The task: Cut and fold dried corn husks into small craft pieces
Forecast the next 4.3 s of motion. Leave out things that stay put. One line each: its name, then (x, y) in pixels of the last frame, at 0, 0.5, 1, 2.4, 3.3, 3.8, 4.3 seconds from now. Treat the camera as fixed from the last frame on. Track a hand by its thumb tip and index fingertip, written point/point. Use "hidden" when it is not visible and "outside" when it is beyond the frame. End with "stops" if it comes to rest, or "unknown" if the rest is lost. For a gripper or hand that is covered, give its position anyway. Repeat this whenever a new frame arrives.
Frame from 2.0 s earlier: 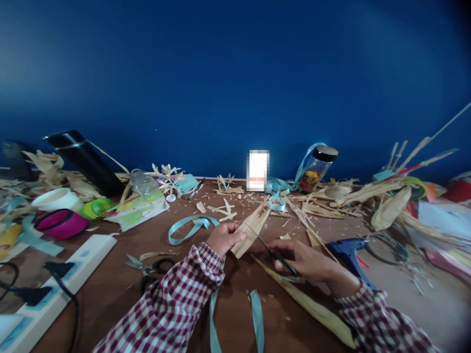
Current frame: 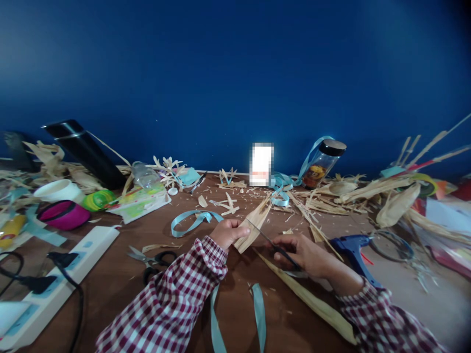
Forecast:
black-handled scissors: (275, 248) (276, 248) (276, 248) (283, 243) (286, 226) stops
tapered dried corn husk: (256, 222) (258, 221) (259, 224) (258, 212) stops
small rectangular corn husk piece: hidden hidden hidden (252, 243) (248, 229) (247, 233) (228, 233)
left hand: (253, 230)/(249, 230) (255, 233)/(252, 234) (259, 239)/(253, 239) (262, 241)/(258, 239) (254, 224)/(252, 219) (252, 229)/(252, 226) (231, 228)/(230, 226)
right hand: (273, 257)/(266, 252) (274, 258)/(266, 251) (273, 259)/(265, 251) (276, 244)/(273, 237) (291, 235)/(289, 224) (292, 231)/(292, 220) (297, 235)/(291, 221)

